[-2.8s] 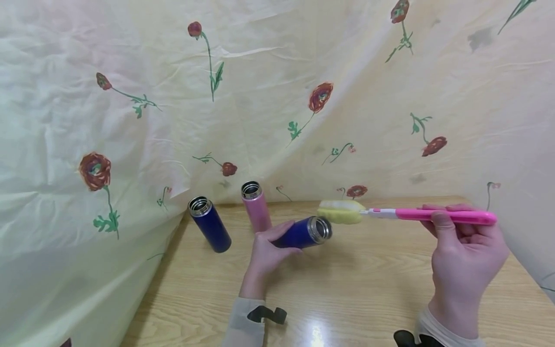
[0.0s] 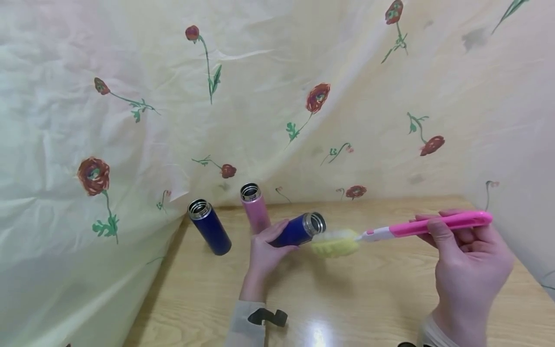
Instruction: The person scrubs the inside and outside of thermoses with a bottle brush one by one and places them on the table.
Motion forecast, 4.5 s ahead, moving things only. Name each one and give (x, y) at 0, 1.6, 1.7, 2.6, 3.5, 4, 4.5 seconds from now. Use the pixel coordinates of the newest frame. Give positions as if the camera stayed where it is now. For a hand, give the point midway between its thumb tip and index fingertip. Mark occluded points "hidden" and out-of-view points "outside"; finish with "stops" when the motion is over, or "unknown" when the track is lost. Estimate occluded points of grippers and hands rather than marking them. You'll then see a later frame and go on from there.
pink-handled sponge bottle brush: (388, 232) (398, 206) (394, 208) (378, 213) (380, 211) (373, 220) (366, 229)
dark blue thermos: (295, 231) (305, 237) (308, 238) (314, 242) (314, 243) (311, 241) (306, 236)
left hand: (302, 234) (310, 225) (312, 226) (315, 224) (316, 225) (312, 221) (304, 217)
right hand: (440, 216) (452, 209) (442, 211) (424, 214) (429, 211) unknown

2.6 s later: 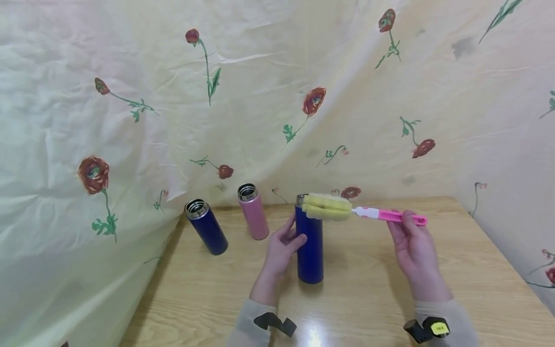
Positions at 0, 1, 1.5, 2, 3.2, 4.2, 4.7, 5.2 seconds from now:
pink-handled sponge bottle brush: (371, 213) (374, 211) (367, 220) (360, 228) (373, 214) hidden hidden (359, 240)
left hand: (311, 224) (312, 224) (308, 221) (300, 217) (308, 224) (312, 226) (312, 226) (304, 221)

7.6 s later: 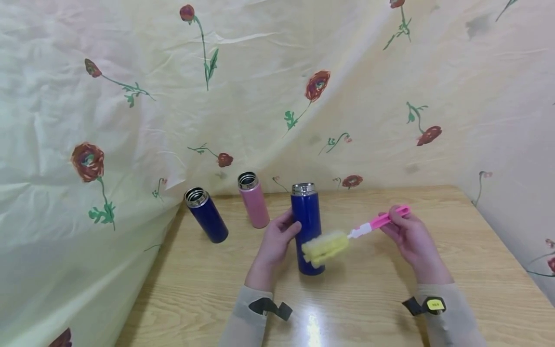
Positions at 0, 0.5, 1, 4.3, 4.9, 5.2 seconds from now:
pink-handled sponge bottle brush: (362, 229) (360, 232) (374, 207) hidden (375, 207) (373, 214)
right hand: (399, 213) (398, 213) (416, 204) unknown

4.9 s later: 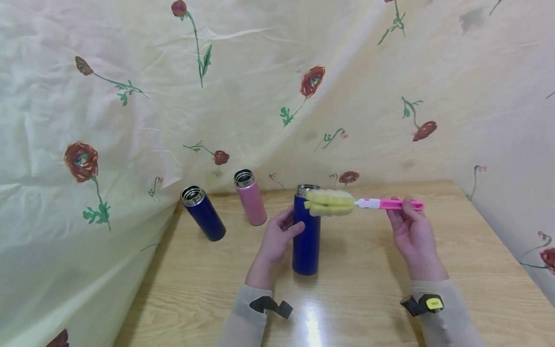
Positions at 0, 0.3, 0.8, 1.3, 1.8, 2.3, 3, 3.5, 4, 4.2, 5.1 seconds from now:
pink-handled sponge bottle brush: (371, 203) (370, 210) (357, 234) (370, 208) (372, 206) (375, 204) (368, 219) (362, 232) (354, 239) stops
dark blue thermos: (306, 232) (305, 230) (296, 224) (301, 230) (306, 234) (308, 233) (308, 233) (300, 224) (297, 205) stops
left hand: (311, 213) (309, 211) (298, 205) (305, 209) (317, 218) (315, 217) (311, 214) (304, 205) (297, 188) stops
right hand: (416, 200) (413, 202) (392, 212) (415, 202) (420, 201) (421, 199) unknown

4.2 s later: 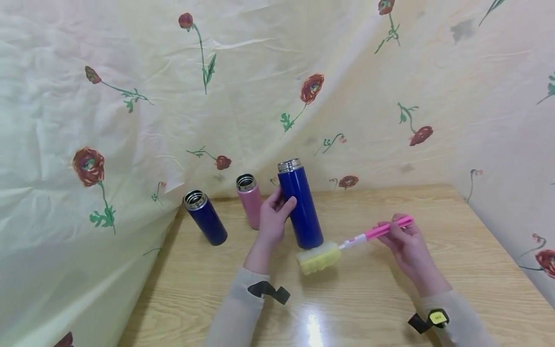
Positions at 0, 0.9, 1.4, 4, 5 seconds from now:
pink-handled sponge bottle brush: (358, 240) (356, 239) (359, 238) (412, 143) (275, 144)
dark blue thermos: (301, 205) (299, 206) (299, 206) (341, 199) (341, 199)
left hand: (300, 190) (297, 189) (297, 189) (246, 202) (257, 199)
right hand: (401, 223) (401, 225) (404, 225) (475, 135) (300, 115)

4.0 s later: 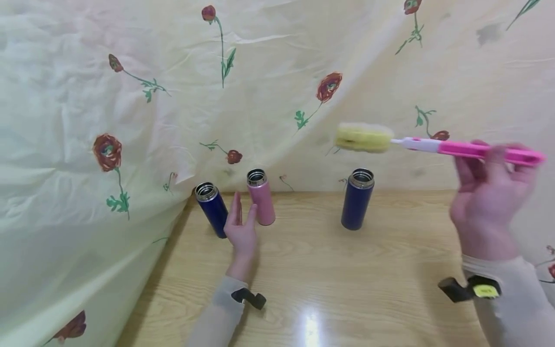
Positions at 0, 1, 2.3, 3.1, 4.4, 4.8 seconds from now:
pink-handled sponge bottle brush: (429, 146) (291, 141) (257, 179) (285, 187) (318, 210) (322, 210)
pink thermos: (261, 199) (262, 199) (261, 200) (276, 203) (300, 216) (301, 216)
left hand: (256, 198) (267, 195) (266, 197) (283, 203) (306, 219) (305, 219)
right hand: (497, 140) (317, 113) (259, 165) (296, 171) (346, 199) (355, 199)

